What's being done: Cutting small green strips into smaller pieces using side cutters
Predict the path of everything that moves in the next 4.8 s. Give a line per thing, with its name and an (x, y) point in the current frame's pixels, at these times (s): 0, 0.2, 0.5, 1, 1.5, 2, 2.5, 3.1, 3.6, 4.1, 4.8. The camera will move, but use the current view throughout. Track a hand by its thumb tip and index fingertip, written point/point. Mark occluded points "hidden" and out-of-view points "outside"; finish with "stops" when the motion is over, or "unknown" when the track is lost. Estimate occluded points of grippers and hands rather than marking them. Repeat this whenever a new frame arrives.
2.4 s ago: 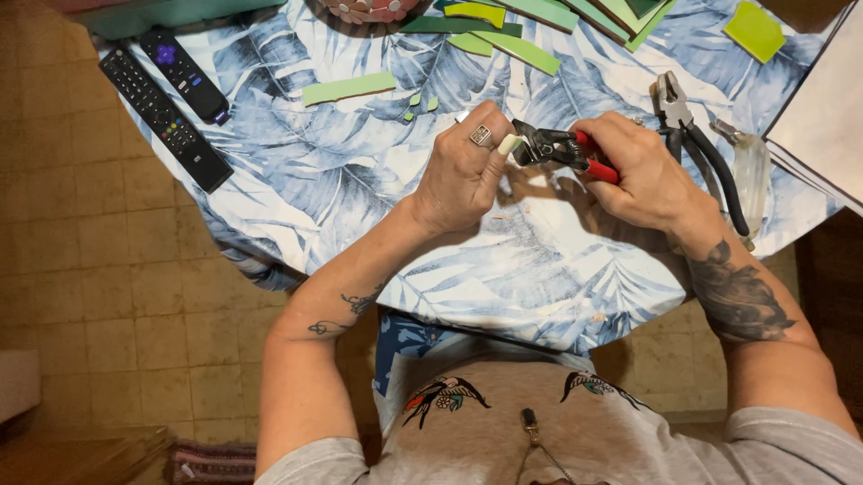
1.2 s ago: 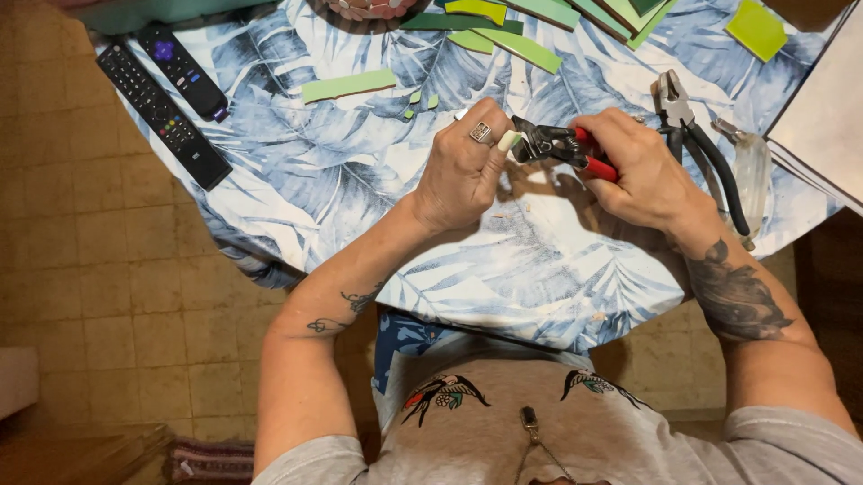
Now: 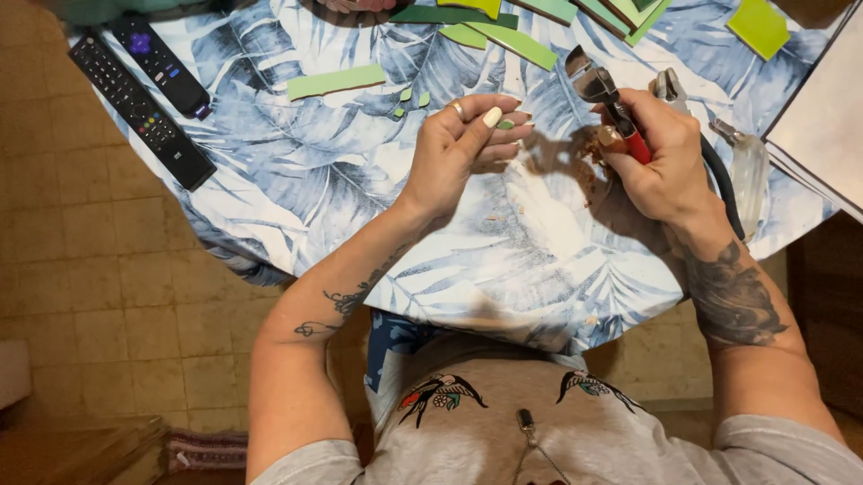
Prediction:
red-handled cutters: (614, 108) (615, 106) (614, 106) (617, 106) (617, 107) (733, 94) (815, 122) (718, 204) (683, 165) (664, 170) (620, 195)
tiny green leaf-shaped piece: (506, 124) (508, 120) hidden hidden hidden (410, 104) stops
short green tile piece: (464, 36) (464, 36) (464, 36) (464, 36) (464, 36) (464, 36) (464, 36) (464, 36) (464, 36) (482, 34) (482, 43)
long pointed light green strip: (516, 44) (516, 44) (516, 44) (516, 44) (516, 44) (516, 44) (516, 44) (516, 44) (516, 44) (534, 43) (532, 48)
pile of tile crumbs: (588, 159) (588, 159) (588, 159) (588, 159) (588, 159) (588, 159) (611, 154) (601, 166) (603, 159) stops
left hand: (496, 111)/(515, 105) (503, 123)/(514, 101) (521, 149)/(535, 138) (438, 123)/(429, 114) (430, 121)/(410, 113) (563, 193)/(529, 112) (628, 214)/(626, 131) (546, 207)/(597, 173) (444, 65)/(448, 44) (457, 63)/(462, 26) (435, 53)/(456, 30)
right hand: (600, 134)/(601, 103) (599, 129)/(601, 111) (594, 129)/(599, 107) (608, 131)/(606, 104) (604, 129)/(605, 100) (673, 133)/(665, 94) (729, 171)/(709, 130) (678, 236)/(672, 194) (647, 207)/(645, 191) (638, 208)/(636, 187) (612, 225)/(621, 187)

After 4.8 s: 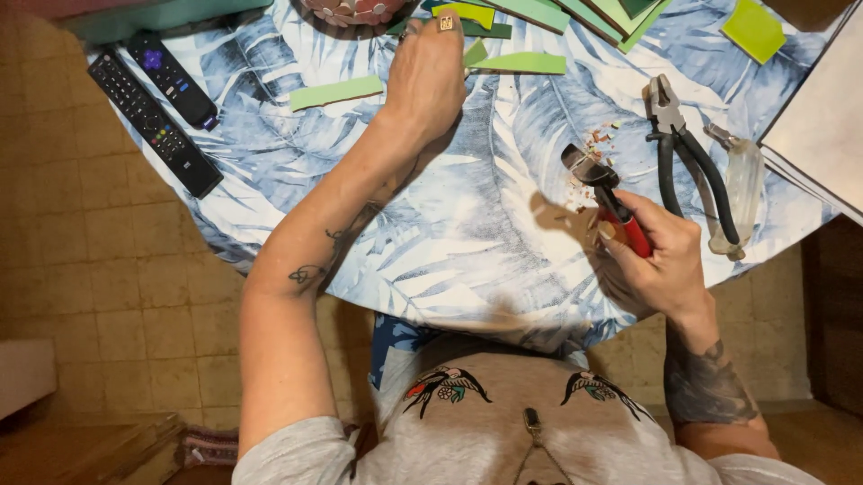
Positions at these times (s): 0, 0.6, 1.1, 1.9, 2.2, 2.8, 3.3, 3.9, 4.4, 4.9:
red-handled cutters: (610, 202) (595, 106) (560, 108) (547, 123) (546, 122) (549, 125) (546, 126) (546, 125) (583, 88) (588, 82)
short green tile piece: (475, 54) (491, 123) (452, 104) (468, 109) (468, 109) (477, 115) (474, 116) (470, 109) (464, 65) (456, 33)
left hand: (429, 64)/(449, 42) (484, 127)/(494, 122) (469, 115)/(467, 87) (471, 111)/(469, 109) (472, 110)/(467, 109) (470, 113)/(474, 97) (461, 116)/(490, 82) (460, 112)/(490, 84) (479, 87)/(495, 62) (448, 59)/(444, 11)
right hand: (601, 232)/(610, 193) (624, 152)/(606, 121) (597, 154)/(581, 109) (582, 162)/(569, 116) (578, 160)/(568, 116) (588, 165)/(579, 126) (584, 159)/(580, 142) (586, 157)/(578, 144) (602, 122)/(604, 95) (618, 136)/(613, 92)

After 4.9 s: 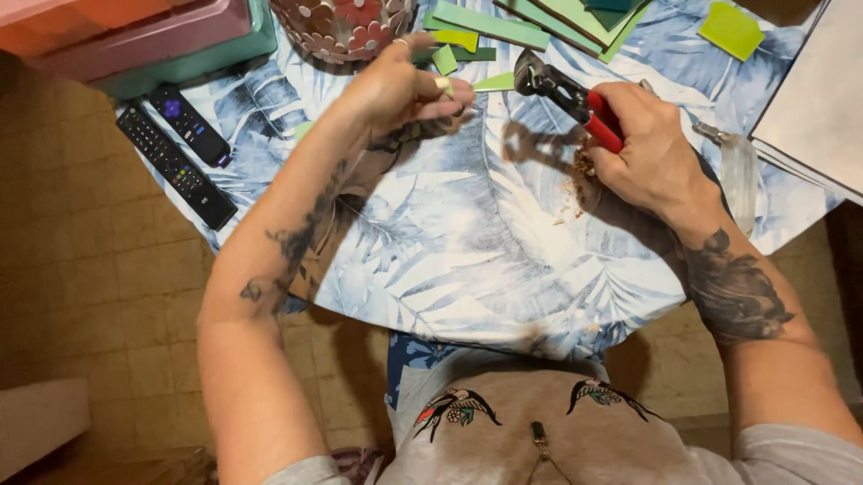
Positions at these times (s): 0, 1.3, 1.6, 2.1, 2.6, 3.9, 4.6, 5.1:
red-handled cutters: (568, 97) (551, 152) (548, 151) (546, 155) (550, 158) (554, 170) (547, 170) (544, 171)
small green tile fragment: hidden (482, 143) (482, 146) (484, 149) (485, 153) (485, 161) stops
left hand: (434, 87)/(428, 45) (475, 136)/(477, 124) (491, 138)/(487, 125) (492, 140)/(485, 127) (489, 142)/(486, 131) (471, 162)/(467, 186) (471, 167)/(468, 176) (472, 167)/(468, 176)
right hand: (602, 144)/(592, 104) (591, 180)/(573, 145) (581, 175)/(563, 137) (578, 179)/(559, 137) (583, 180)/(560, 141) (598, 203)/(568, 156) (585, 195)/(558, 149) (577, 197)/(554, 151)

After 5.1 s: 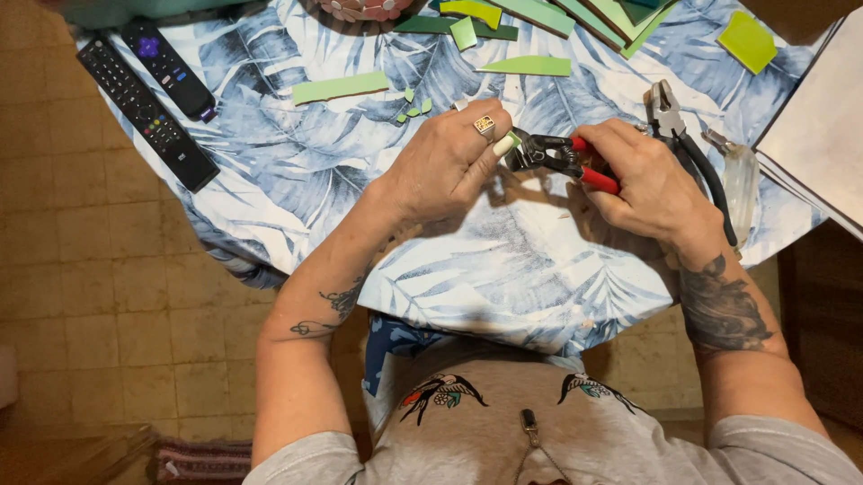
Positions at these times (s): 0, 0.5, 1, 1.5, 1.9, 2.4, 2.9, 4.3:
red-handled cutters: (561, 156) (566, 154) (567, 158) (572, 152) (577, 143) (566, 153) (561, 162) (576, 155)
small green tile fragment: (512, 140) (519, 133) (517, 136) (522, 133) (519, 140) (504, 154) (501, 161) hidden
left hand: (504, 141)/(493, 151) (509, 135)/(495, 149) (504, 142)/(491, 169) (517, 133)/(498, 157) (505, 141)/(496, 153) (491, 149)/(485, 149) (488, 153)/(488, 145) (510, 143)/(503, 157)
right hand: (592, 187)/(574, 137) (605, 189)/(583, 138) (603, 192)/(584, 147) (612, 191)/(588, 135) (617, 183)/(595, 128) (604, 192)/(584, 134) (593, 192)/(574, 142) (617, 191)/(591, 140)

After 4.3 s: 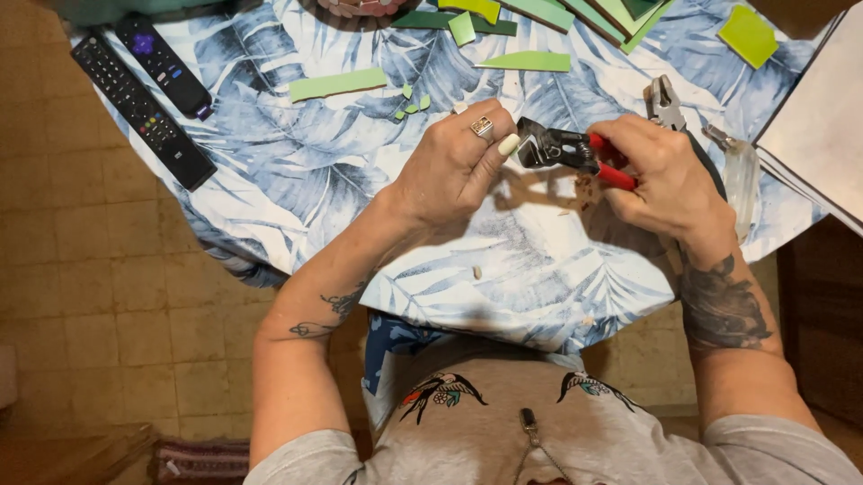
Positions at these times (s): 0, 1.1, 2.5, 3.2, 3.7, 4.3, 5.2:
right hand: (617, 187)/(592, 136) (606, 185)/(582, 137) (607, 186)/(584, 151) (600, 186)/(579, 132) (605, 187)/(580, 138) (596, 184)/(577, 141) (609, 191)/(587, 154)

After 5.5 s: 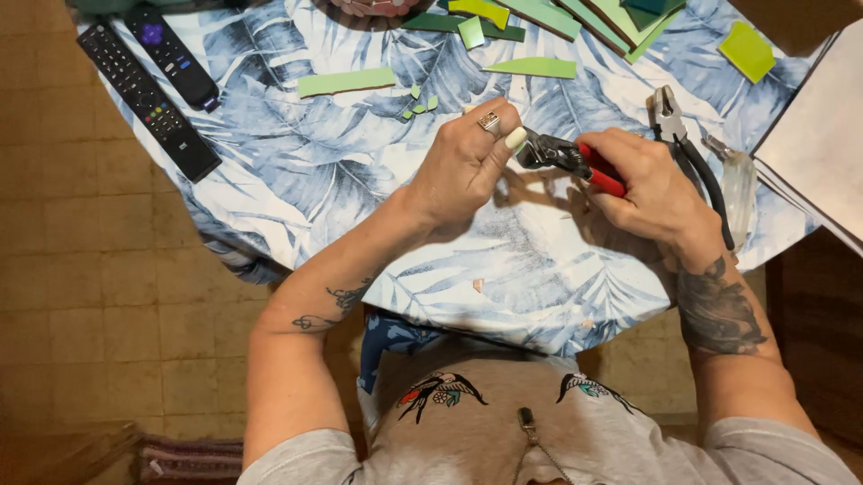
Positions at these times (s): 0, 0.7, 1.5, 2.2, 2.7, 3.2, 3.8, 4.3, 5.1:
red-handled cutters: (570, 158) (568, 157) (569, 157) (635, 138) (636, 132) (628, 134) (620, 129) (577, 143) (569, 147)
small green tile fragment: hidden (520, 141) (518, 142) (556, 159) (561, 158) (563, 165) (559, 167) (529, 122) (524, 132)
left hand: (519, 131)/(502, 152) (510, 124)/(510, 154) (511, 129)/(509, 154) (546, 150)/(560, 175) (554, 156)/(565, 181) (556, 163)/(560, 200) (551, 159)/(548, 194) (513, 117)/(512, 152) (513, 127)/(504, 147)
right hand: (598, 189)/(578, 145) (596, 188)/(575, 146) (597, 182)/(577, 152) (558, 175)/(582, 154) (563, 162)/(586, 149) (568, 163)/(582, 144) (566, 165)/(577, 143) (600, 174)/(588, 137) (586, 180)/(578, 135)

